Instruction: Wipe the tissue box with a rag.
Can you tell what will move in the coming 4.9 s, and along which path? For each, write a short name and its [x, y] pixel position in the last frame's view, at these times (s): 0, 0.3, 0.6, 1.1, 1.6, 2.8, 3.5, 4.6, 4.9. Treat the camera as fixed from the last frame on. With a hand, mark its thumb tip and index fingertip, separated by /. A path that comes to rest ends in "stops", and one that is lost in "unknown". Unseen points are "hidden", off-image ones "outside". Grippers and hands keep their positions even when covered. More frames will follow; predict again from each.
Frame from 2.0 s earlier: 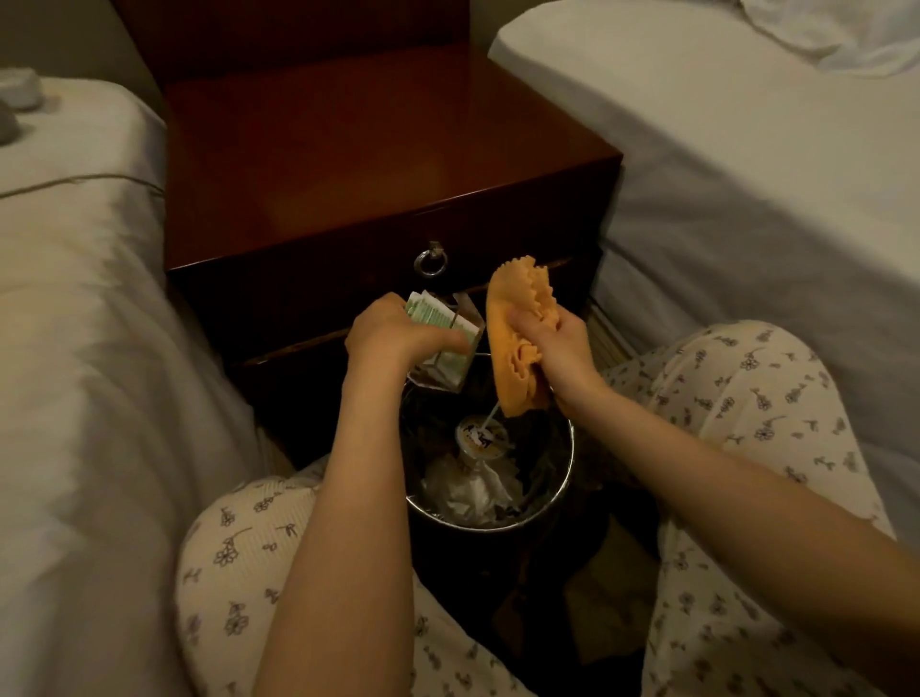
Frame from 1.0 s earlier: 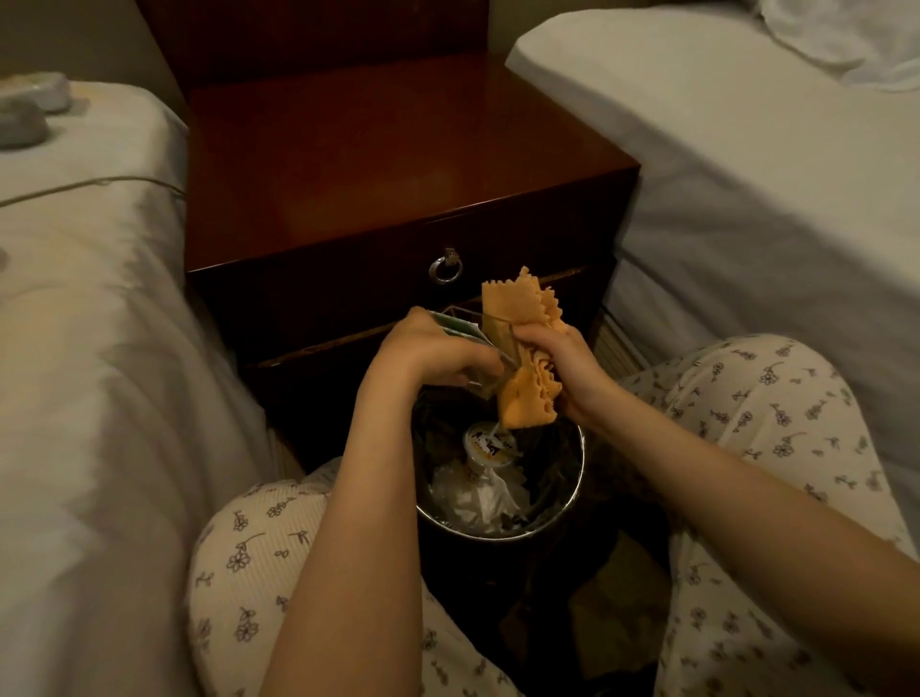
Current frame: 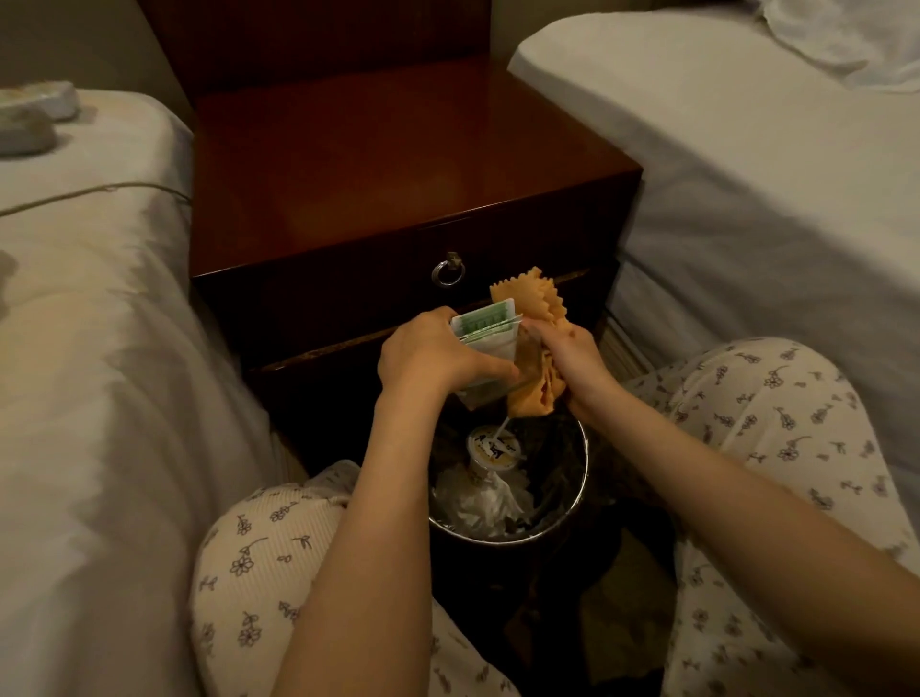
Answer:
orange rag: [533, 339] [533, 334] [532, 351] [522, 355] [520, 386] [534, 320] [270, 163] outside [6, 138]
clear acrylic holder with green and white cards: [487, 351] [481, 349] [485, 354] [474, 343] [465, 310] [493, 298] [257, 126] outside outside
left hand: [519, 359]/[470, 331] [513, 347]/[457, 338] [510, 357]/[466, 346] [508, 339]/[457, 334] [488, 308]/[446, 314] [471, 316]/[496, 247] [232, 23]/[135, 19] outside outside
right hand: [520, 320]/[511, 318] [527, 314]/[521, 315] [528, 332]/[518, 332] [515, 351]/[506, 348] [517, 362]/[516, 382] [532, 256]/[490, 278] [239, 56]/[200, 86] outside outside

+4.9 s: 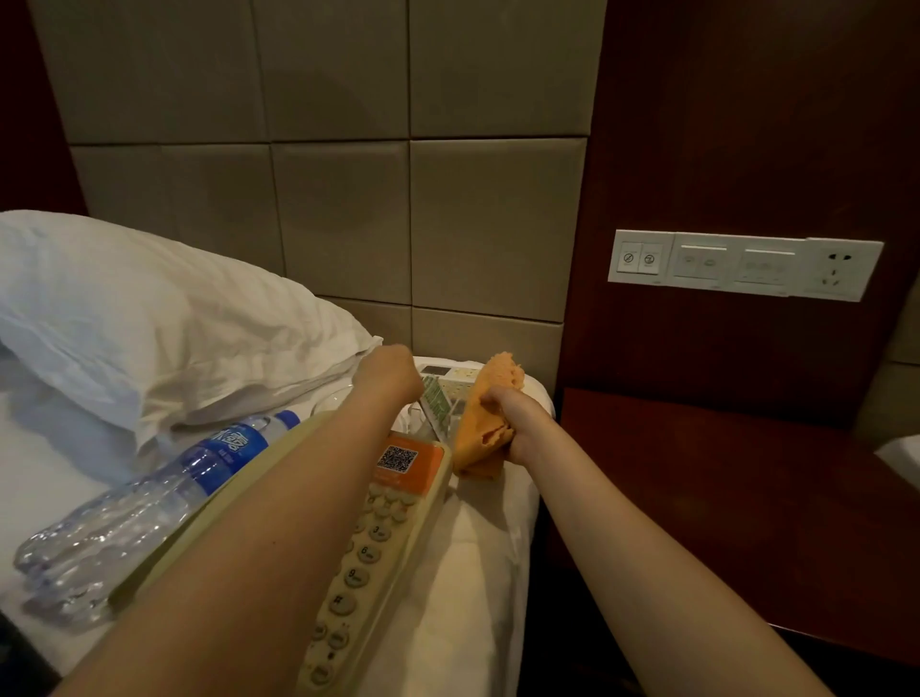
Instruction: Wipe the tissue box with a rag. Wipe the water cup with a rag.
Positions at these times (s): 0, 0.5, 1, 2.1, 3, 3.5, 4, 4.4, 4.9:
orange rag: [484, 417] [485, 409] [522, 371] outside outside outside outside outside outside
shallow clear glass cup: [333, 404] [333, 404] [472, 317] outside outside outside outside outside outside
left hand: [406, 380]/[396, 371] [374, 392]/[382, 384] [455, 316]/[465, 309] [789, 656]/outside outside outside outside outside outside
right hand: [476, 402]/[479, 409] [474, 390]/[483, 399] [527, 329]/[520, 353] outside outside outside outside outside outside

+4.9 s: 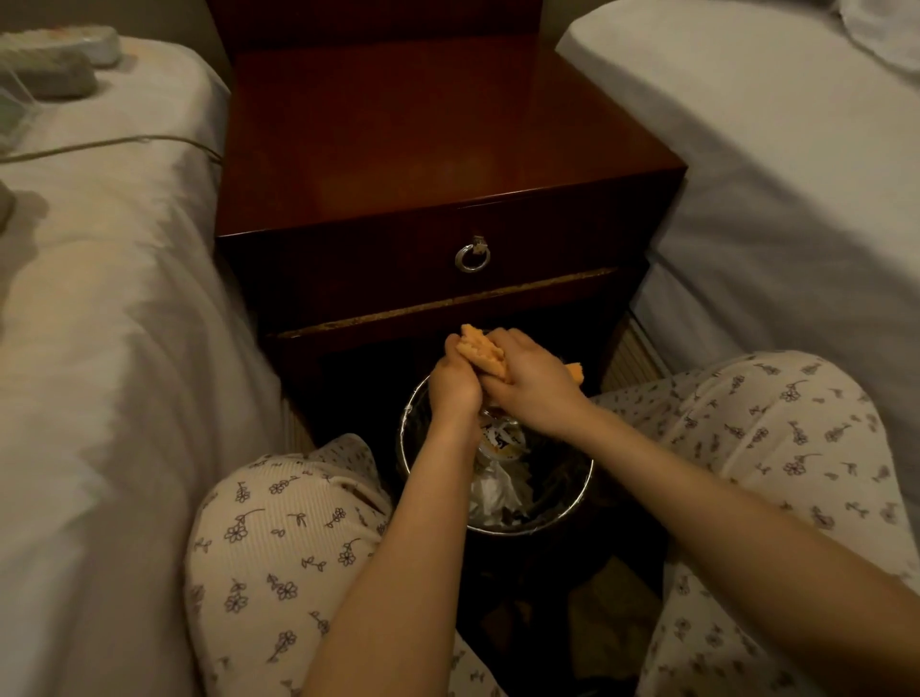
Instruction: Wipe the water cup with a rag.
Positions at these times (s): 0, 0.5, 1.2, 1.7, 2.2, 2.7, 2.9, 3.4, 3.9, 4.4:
orange rag: [492, 358] [486, 374] [547, 350] [495, 310] [529, 360] [511, 330] [490, 340] [486, 344] [490, 347] [556, 344]
shallow clear glass cup: [486, 391] [482, 393] [504, 346] [501, 355] [487, 349] [496, 360] [501, 379] [485, 379] [483, 335] [501, 349]
left hand: [454, 335]/[492, 348] [446, 349]/[485, 358] [482, 320]/[494, 329] [498, 337]/[497, 342] [472, 323]/[472, 340] [488, 340]/[490, 351] [494, 351]/[503, 335] [472, 351]/[504, 344] [440, 334]/[472, 325] [462, 332]/[467, 339]
right hand: [473, 373]/[474, 348] [476, 409]/[462, 372] [533, 321]/[527, 321] [513, 318]/[489, 290] [521, 315]/[512, 311] [524, 327]/[507, 305] [506, 340]/[480, 312] [495, 364]/[471, 335] [502, 358]/[476, 335] [562, 315]/[560, 305]

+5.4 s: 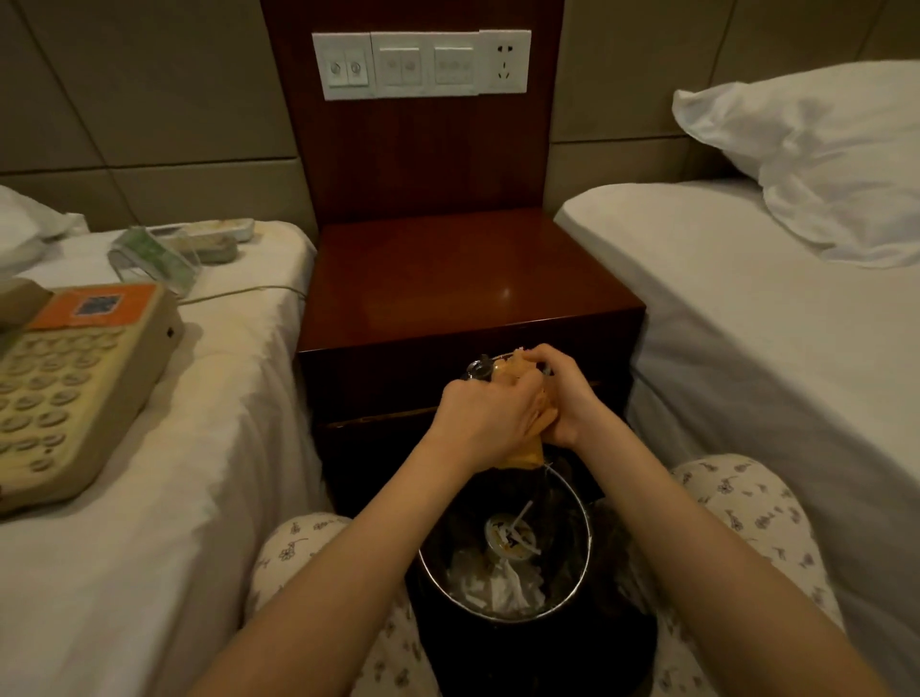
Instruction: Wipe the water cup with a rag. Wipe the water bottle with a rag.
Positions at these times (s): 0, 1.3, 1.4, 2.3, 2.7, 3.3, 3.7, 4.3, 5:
orange rag: [526, 410] [323, 254] [307, 242] [96, 233] [110, 234] [30, 261] outside [291, 261] [543, 383]
shallow clear glass cup: [496, 377] [258, 239] [239, 228] [73, 274] [54, 282] stops
plastic water bottle with blue label: hidden outside outside outside outside outside outside [186, 192] [495, 417]

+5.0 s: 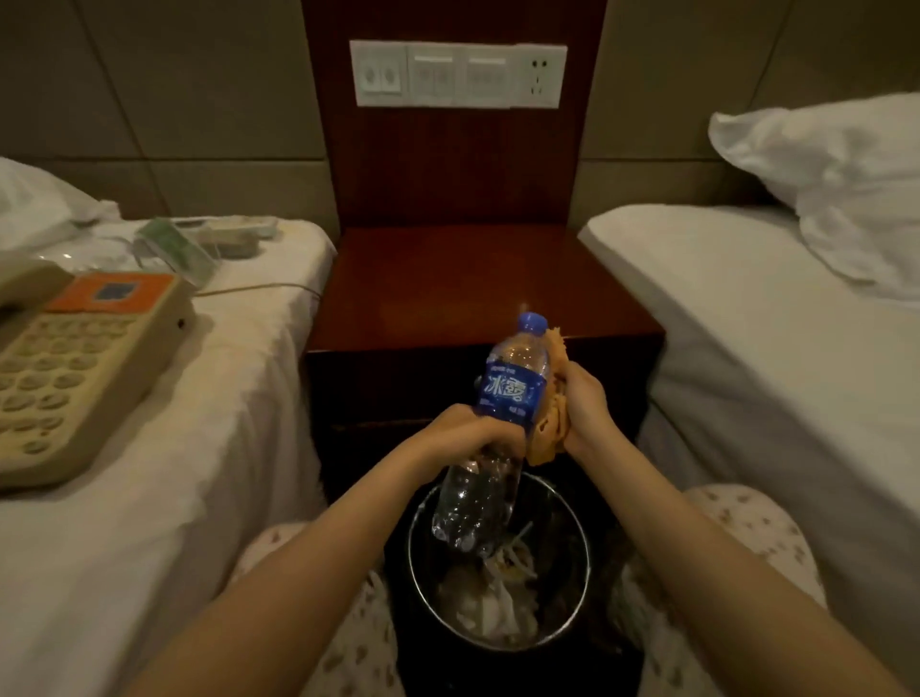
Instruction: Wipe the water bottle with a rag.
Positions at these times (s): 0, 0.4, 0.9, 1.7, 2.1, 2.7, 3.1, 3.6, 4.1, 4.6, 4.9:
orange rag: [551, 402] [552, 439] [513, 406] [523, 404] [528, 407] [535, 410] [533, 513] [545, 545] [531, 433] [505, 426] [501, 453]
plastic water bottle with blue label: [494, 435] [494, 468] [477, 489] [499, 484] [508, 483] [514, 492] [494, 478] [512, 502] [488, 448] [457, 409] [443, 406]
left hand: [521, 452]/[518, 445] [537, 477]/[509, 471] [517, 498]/[477, 474] [538, 484]/[520, 485] [544, 489]/[537, 490] [550, 475]/[559, 481] [534, 475]/[502, 473] [550, 453]/[527, 475] [531, 423]/[491, 416] [472, 389]/[457, 401] [447, 380]/[451, 402]
right hand: [546, 361]/[540, 370] [558, 398]/[541, 408] [516, 417]/[514, 391] [523, 422]/[523, 390] [549, 441]/[522, 449] [571, 430]/[544, 431] [534, 444]/[509, 453] [538, 456]/[513, 461] [533, 436]/[523, 426] [490, 443]/[485, 418] [468, 463]/[465, 452]

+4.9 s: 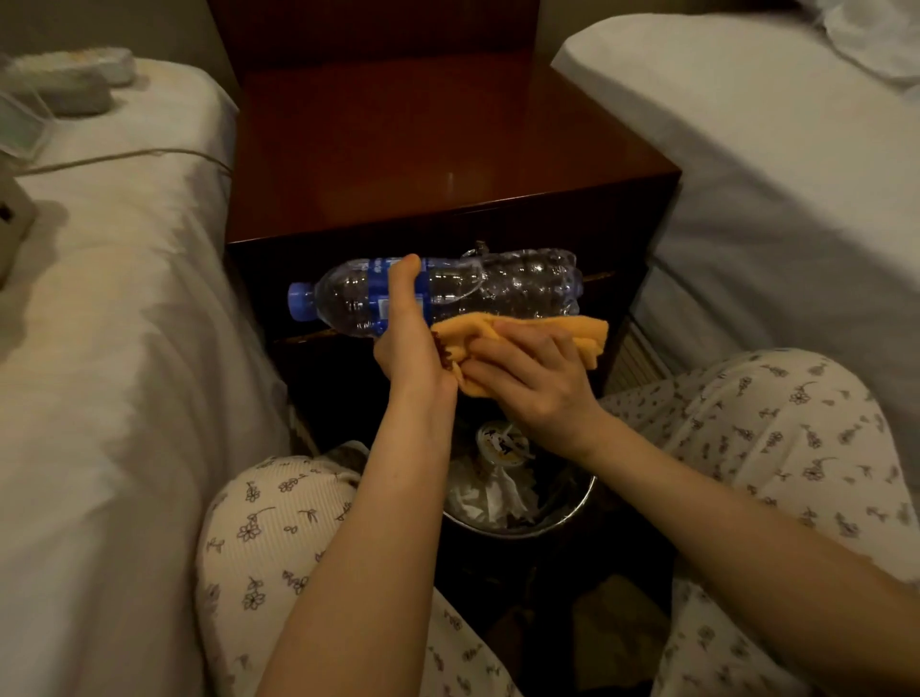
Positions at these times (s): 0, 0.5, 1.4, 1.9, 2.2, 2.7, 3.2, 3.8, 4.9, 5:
orange rag: [510, 342] [519, 394] [532, 300] [518, 363] [526, 357] [549, 230] [461, 221] [77, 94] outside outside
plastic water bottle with blue label: [438, 292] [472, 302] [448, 308] [432, 264] [462, 272] [437, 218] [395, 131] outside outside outside
left hand: [432, 261]/[438, 290] [452, 260]/[460, 274] [479, 262]/[435, 272] [477, 243]/[406, 227] [513, 275]/[434, 229] [496, 218]/[404, 150] [469, 45]/[382, 40] outside outside outside
right hand: [471, 360]/[467, 348] [522, 330]/[522, 344] [520, 313]/[514, 286] [532, 315]/[497, 319] [531, 319]/[511, 316] [559, 204]/[553, 193] [443, 74]/[392, 111] outside outside outside

